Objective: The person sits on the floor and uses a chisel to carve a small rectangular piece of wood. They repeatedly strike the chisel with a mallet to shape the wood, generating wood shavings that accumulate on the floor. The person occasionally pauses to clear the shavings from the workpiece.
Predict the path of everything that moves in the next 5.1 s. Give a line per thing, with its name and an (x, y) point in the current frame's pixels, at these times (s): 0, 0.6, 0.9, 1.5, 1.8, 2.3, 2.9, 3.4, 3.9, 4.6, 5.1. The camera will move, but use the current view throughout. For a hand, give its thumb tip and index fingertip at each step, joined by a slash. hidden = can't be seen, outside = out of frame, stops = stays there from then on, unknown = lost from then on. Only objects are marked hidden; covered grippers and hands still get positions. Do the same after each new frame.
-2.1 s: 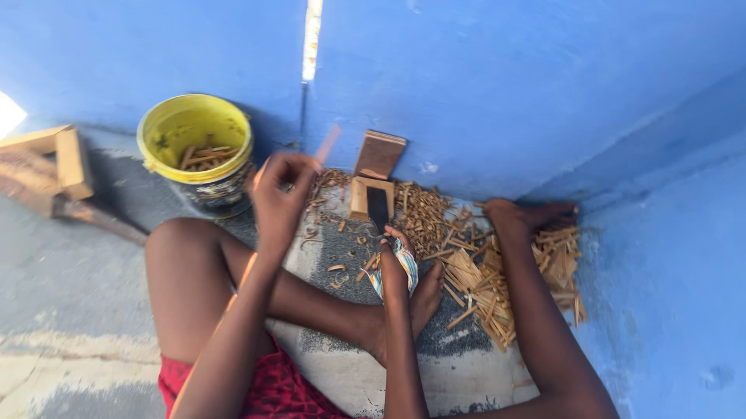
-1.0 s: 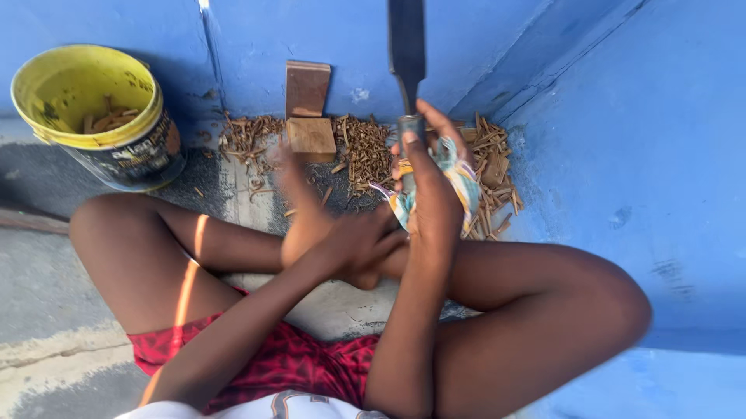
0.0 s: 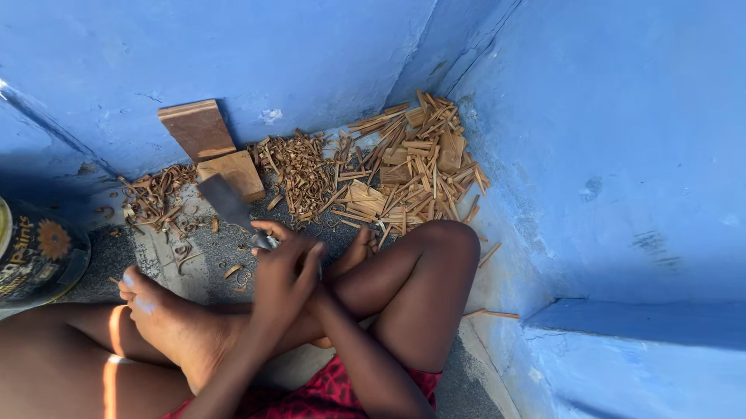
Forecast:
chisel with cloth-wrapped handle: (255, 233) (238, 234) (230, 243) (231, 249) (234, 249) (276, 263) (318, 243) (310, 239) (267, 236) (301, 243) (301, 327)
small wooden stick: hidden hidden hidden (402, 144) (358, 144) (193, 184) (229, 177) (227, 170) stops
left hand: (317, 251)/(315, 244) (401, 155)/(409, 146) (405, 159)/(410, 152) (395, 154)/(393, 142) (351, 153)/(350, 138) (190, 197)/(180, 194) (238, 199)/(209, 178) (234, 199)/(187, 178) (225, 201)/(184, 183) (309, 346)/(278, 328) (332, 414)/(311, 362)
right hand: (252, 255)/(251, 226) (267, 259)/(267, 233) (262, 257)/(264, 231) (278, 260)/(278, 235) (258, 266)/(259, 242) (280, 279)/(278, 257) (319, 257)/(323, 235) (311, 254)/(309, 228) (271, 249)/(266, 225) (307, 255)/(300, 231) (310, 349)/(300, 302)

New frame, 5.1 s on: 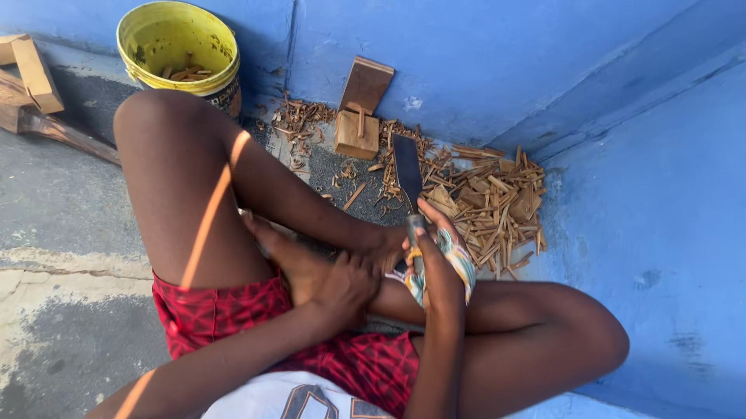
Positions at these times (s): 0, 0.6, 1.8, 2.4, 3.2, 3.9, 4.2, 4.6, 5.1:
chisel with cloth-wrapped handle: (415, 214) (392, 172) (370, 172) (369, 155) (374, 167) (371, 155) (372, 152) (387, 166) (374, 169)
left hand: (362, 318)/(370, 269) (343, 255)/(330, 250) (363, 180)/(368, 140) (361, 158)/(371, 118) (367, 167)/(375, 134) (363, 161)/(378, 122) (352, 150)/(359, 111) (357, 137)/(358, 121) (358, 136)/(353, 117)
right hand: (416, 229)/(421, 200) (393, 180)/(393, 163) (367, 180)/(369, 172) (363, 157)/(368, 147) (377, 174)/(377, 163) (365, 164)/(367, 158) (378, 155)/(377, 146) (393, 173)/(391, 162) (378, 173)/(378, 163)

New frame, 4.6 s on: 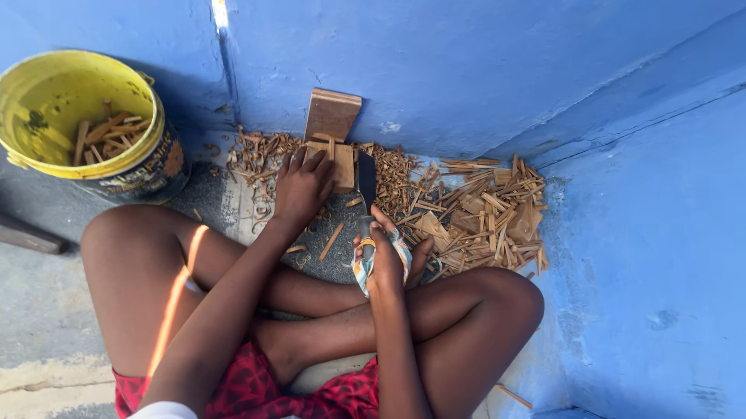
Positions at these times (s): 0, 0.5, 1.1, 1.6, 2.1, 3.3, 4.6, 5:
chisel with cloth-wrapped handle: (368, 214) (353, 220) (353, 222) (352, 221) (353, 226) (371, 201) (356, 224) (352, 225)
left hand: (330, 182)/(330, 162) (331, 179)/(324, 158) (332, 175)/(322, 152) (329, 203)/(338, 169) (343, 222)/(346, 188) (342, 199)/(337, 158) (332, 177)/(328, 164) (331, 178)/(302, 141)
right hand: (376, 223)/(373, 207) (357, 227)/(357, 211) (355, 230)/(355, 213) (354, 229)/(351, 211) (355, 231)/(356, 212) (374, 209)/(376, 194) (363, 232)/(359, 216) (357, 236)/(352, 219)

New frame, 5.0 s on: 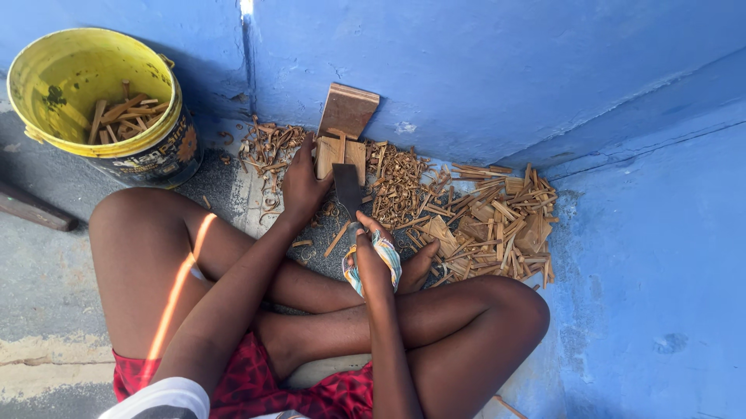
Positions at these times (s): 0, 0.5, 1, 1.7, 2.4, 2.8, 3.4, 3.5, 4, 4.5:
chisel with cloth-wrapped handle: (354, 220) (353, 220) (352, 194) (376, 212) (352, 200) (352, 189) (372, 213) (362, 218) stops
left hand: (335, 171)/(309, 132) (343, 220)/(351, 184) (341, 196)/(347, 160) (339, 187)/(334, 157) (346, 206)/(354, 169) (342, 188)/(357, 151) (341, 174)/(341, 153) (339, 173)/(340, 154) (338, 171)/(335, 154) (339, 172)/(331, 143)
right hand: (359, 231)/(355, 214) (358, 228)/(352, 213) (353, 215)/(357, 206) (383, 218)/(380, 202) (359, 206)/(355, 195) (362, 186)/(358, 179) (382, 222)/(377, 210) (372, 224)/(367, 210) (370, 224)/(365, 209) (363, 227)/(362, 212)

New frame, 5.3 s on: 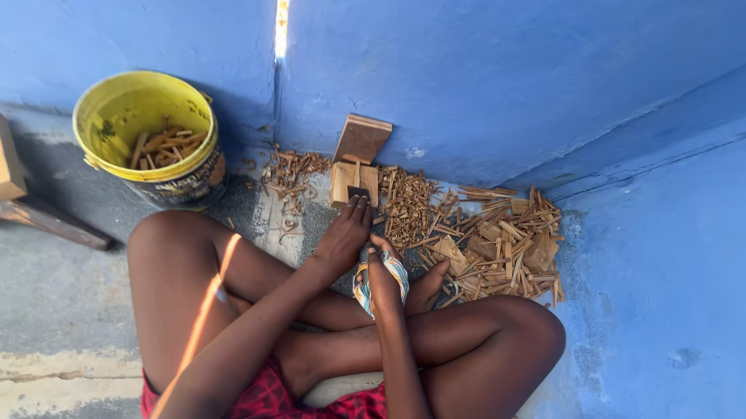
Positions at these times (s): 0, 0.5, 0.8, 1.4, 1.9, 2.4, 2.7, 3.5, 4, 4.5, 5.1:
chisel with cloth-wrapped handle: (366, 236) (364, 226) (365, 216) (366, 241) (365, 236) (364, 234) (366, 228) (380, 228) (369, 234) (363, 221) (395, 239)
left hand: (358, 237)/(367, 202) (358, 230)/(368, 188) (355, 218)/(371, 178) (361, 238)/(363, 201) (358, 234)/(363, 195) (355, 235)/(363, 193) (364, 234)/(365, 191) (346, 216)/(354, 180) (350, 224)/(359, 192) (358, 215)/(360, 174) (350, 199)/(352, 187)
right hand: (371, 248)/(367, 235) (366, 235)/(364, 225) (367, 229)/(373, 212) (371, 255)/(370, 242) (372, 244)/(368, 233) (366, 242)/(367, 233) (371, 239)/(369, 231) (385, 234)/(382, 223) (378, 239)/(373, 226) (361, 227)/(360, 216) (407, 249)/(402, 234)

